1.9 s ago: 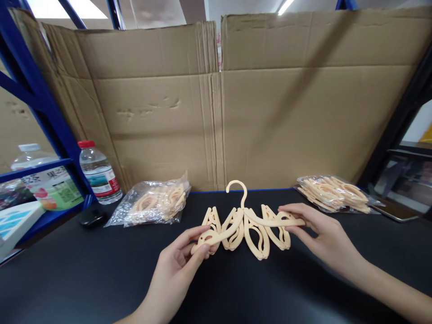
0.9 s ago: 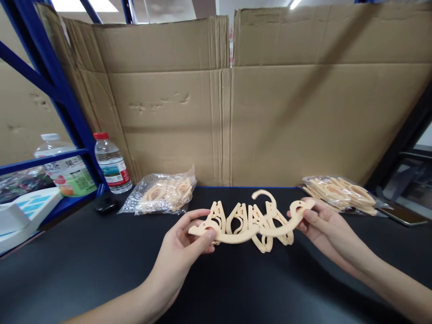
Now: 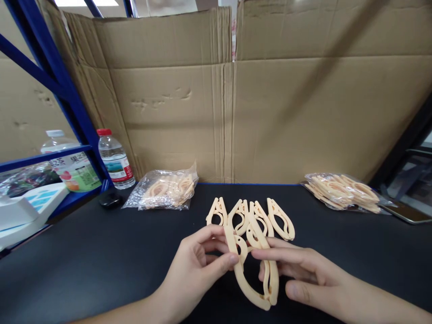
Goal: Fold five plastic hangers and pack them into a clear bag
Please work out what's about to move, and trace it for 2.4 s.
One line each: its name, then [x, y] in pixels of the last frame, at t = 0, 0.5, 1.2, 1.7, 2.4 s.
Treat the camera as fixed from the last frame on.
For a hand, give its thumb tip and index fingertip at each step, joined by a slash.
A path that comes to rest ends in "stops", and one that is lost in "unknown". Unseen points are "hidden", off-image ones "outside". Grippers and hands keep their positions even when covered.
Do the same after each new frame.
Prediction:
left hand: [242, 254]/[238, 241] [249, 261]/[248, 247] [232, 246]/[238, 238] [229, 262]/[247, 238] [248, 258]/[243, 220]
right hand: [289, 292]/[258, 256] outside/[255, 273] [298, 204]/[300, 213] [290, 235]/[282, 206] [254, 231]/[252, 207]

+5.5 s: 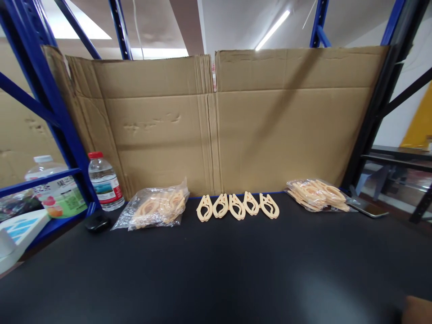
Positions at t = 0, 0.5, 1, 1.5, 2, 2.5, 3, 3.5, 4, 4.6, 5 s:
clear plastic bag: [153, 206] [153, 206] [153, 206] [153, 206] [153, 206] [153, 206] [153, 206] [153, 206] [153, 206] [151, 206] [215, 220]

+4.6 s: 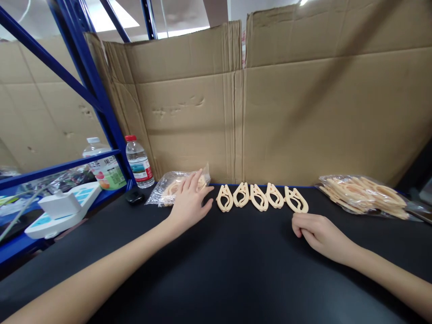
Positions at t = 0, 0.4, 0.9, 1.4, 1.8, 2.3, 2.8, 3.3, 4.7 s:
beige folding hanger: [296, 200] [296, 200] [296, 200] [296, 200] [296, 200] [296, 200] [296, 198] [310, 209] outside
clear plastic bag: [177, 186] [240, 207] [278, 262] [291, 276] [282, 271] [288, 271] stops
left hand: [209, 197]/[212, 189] [238, 245]/[258, 243] [242, 284]/[273, 311] outside [264, 242]/[269, 240] [269, 294]/[289, 291] [265, 293]/[289, 299] [266, 295]/[288, 299] [271, 319]/[304, 302]
right hand: [306, 227]/[303, 240] [309, 215]/[303, 223] [285, 239]/[270, 222] [278, 261]/[270, 213] [276, 271]/[267, 217] [280, 279]/[266, 220] [324, 211]/[289, 197] [320, 216]/[301, 204] outside

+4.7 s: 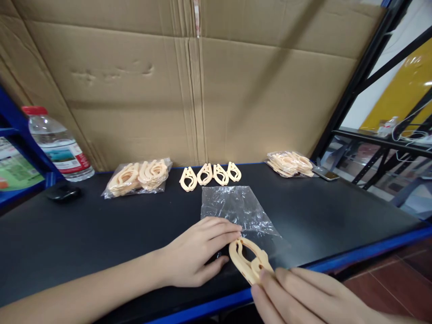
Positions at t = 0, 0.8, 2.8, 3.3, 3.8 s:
beige folding hanger: [251, 262] [246, 204] stops
beige folding hanger: [234, 172] [234, 172] hidden [222, 215] [217, 202]
left hand: [225, 258]/[247, 238] [225, 258]/[247, 231] [224, 256]/[247, 228] stops
right hand: [270, 286]/[252, 292] [245, 233]/[244, 235] unknown

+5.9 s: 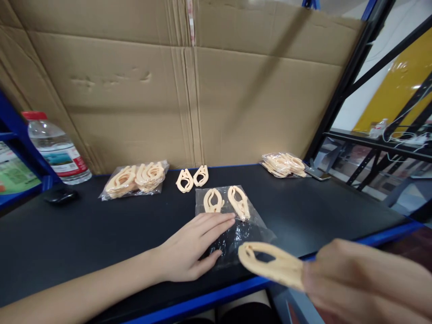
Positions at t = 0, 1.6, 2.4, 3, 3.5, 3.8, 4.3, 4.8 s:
beige folding hanger: [273, 265] [228, 203] [228, 203] hidden hidden hidden hidden hidden
beige folding hanger: [201, 176] [201, 179] [264, 178] [227, 218] [204, 200] [196, 202] stops
clear plastic bag: [231, 223] [229, 225] [229, 224] [226, 220] [220, 218] [220, 223] [226, 223] [225, 220]
left hand: [217, 250]/[240, 225] [216, 256]/[236, 222] [216, 253]/[236, 223] [215, 248]/[234, 217] [211, 245]/[229, 212] [211, 244]/[229, 212] [213, 247]/[228, 235] [211, 246]/[227, 233]
right hand: [330, 294]/[295, 286] [212, 173]/[194, 171] [274, 177]/[272, 174] [235, 242]/[232, 243] [222, 226]/[217, 226] [232, 215]/[224, 222] [196, 174]/[178, 175] [201, 178]/[198, 179]

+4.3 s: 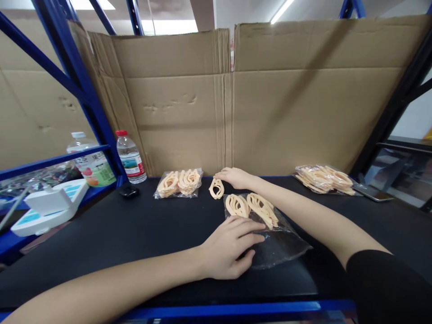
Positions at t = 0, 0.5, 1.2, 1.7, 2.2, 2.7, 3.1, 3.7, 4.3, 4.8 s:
beige folding hanger: [217, 187] [225, 186] [297, 253] [281, 236] [258, 207] [261, 207] [261, 207] [261, 207] [261, 207] hidden
clear plastic bag: [265, 230] [264, 227] [263, 227] [258, 226] [256, 225] [263, 229] [258, 216] [256, 221] [255, 219] [266, 196]
left hand: [253, 252]/[268, 243] [251, 250]/[267, 241] [251, 245]/[271, 230] [246, 240]/[266, 217] [248, 241]/[267, 219] [224, 241]/[236, 227] [232, 235]/[230, 243] [231, 227]/[235, 235] [232, 237]/[239, 240] [236, 193]/[237, 198]
right hand: [230, 181]/[214, 180] [235, 185]/[232, 186] [341, 255]/[323, 250] [326, 272]/[297, 244] [264, 226]/[256, 218] [311, 236]/[293, 220] [297, 228]/[299, 235] [288, 223]/[283, 227] [289, 228]/[278, 226] [296, 184]/[292, 194]

